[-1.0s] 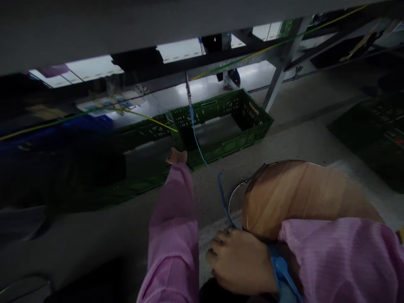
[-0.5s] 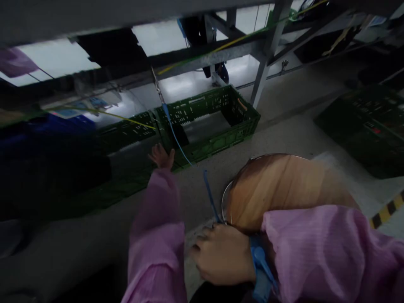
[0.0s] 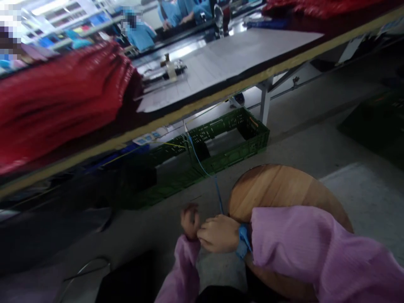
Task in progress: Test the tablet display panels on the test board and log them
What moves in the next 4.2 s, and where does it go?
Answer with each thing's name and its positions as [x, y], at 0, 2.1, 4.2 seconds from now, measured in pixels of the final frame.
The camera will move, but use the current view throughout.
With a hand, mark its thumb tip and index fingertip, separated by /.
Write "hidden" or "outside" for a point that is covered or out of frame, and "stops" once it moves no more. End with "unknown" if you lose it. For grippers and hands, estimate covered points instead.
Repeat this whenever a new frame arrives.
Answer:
right hand: [201, 243]/[203, 239] [227, 159]/[235, 164] [281, 23]/outside

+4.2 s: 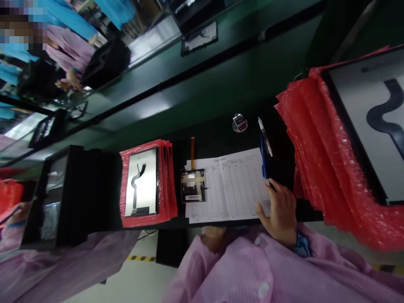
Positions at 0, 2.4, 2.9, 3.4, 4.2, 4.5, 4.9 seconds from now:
tablet display panel on red bubble wrap: [376, 130] hidden [344, 172] [248, 194] [232, 173] stops
blue marker pen: [263, 157] [263, 157] [263, 157] [263, 157] [263, 157] [263, 157] [271, 148]
left hand: [228, 227]/[228, 223] [236, 224]/[241, 212] [340, 207]/[315, 193] [224, 219]/[230, 209] [219, 206]/[213, 192] [220, 208]/[214, 193] [221, 211]/[213, 195]

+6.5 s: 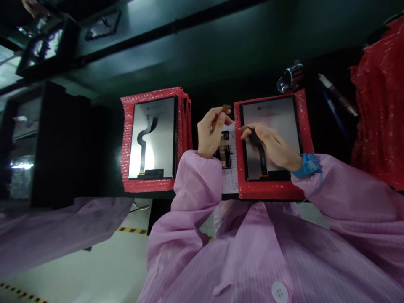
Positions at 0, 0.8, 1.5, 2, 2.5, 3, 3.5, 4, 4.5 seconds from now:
blue marker pen: [336, 115] [336, 115] [336, 115] [336, 115] [336, 115] [336, 115] [330, 124] [333, 213] [314, 172]
blue pen cap: hidden hidden hidden hidden hidden hidden hidden [297, 223] [250, 177]
test board's orange flex cable: [225, 111] [235, 136] [237, 136] [237, 136] [238, 138] [238, 135] [227, 131] stops
left hand: [225, 110]/[229, 114] [237, 135]/[236, 140] [238, 135]/[237, 140] [240, 135]/[238, 141] [242, 139]/[240, 141] [244, 135]/[240, 135] [260, 170]/[263, 157] [300, 230]/[279, 230] [252, 179]/[251, 171]
right hand: [252, 127]/[243, 138] [246, 137]/[250, 142] [247, 137]/[249, 142] [245, 139]/[248, 144] [245, 141]/[246, 145] [251, 130]/[250, 132] [325, 142]/[322, 138] [313, 197]/[314, 218] [282, 160]/[285, 168]

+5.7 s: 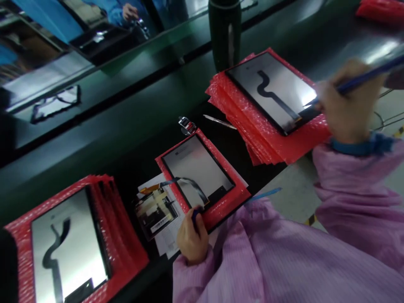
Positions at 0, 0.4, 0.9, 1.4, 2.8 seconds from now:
blue marker pen: [357, 82] [350, 80] [286, 139] [226, 195] [224, 158]
blue pen cap: [196, 215] [195, 217] [202, 223] [214, 225] hidden
left hand: [199, 218]/[198, 206] [197, 215]/[194, 209] [202, 226]/[208, 213] [208, 235]/[224, 220] [184, 214]/[172, 202]
right hand: [314, 87]/[329, 96] [301, 97]/[312, 102] unknown

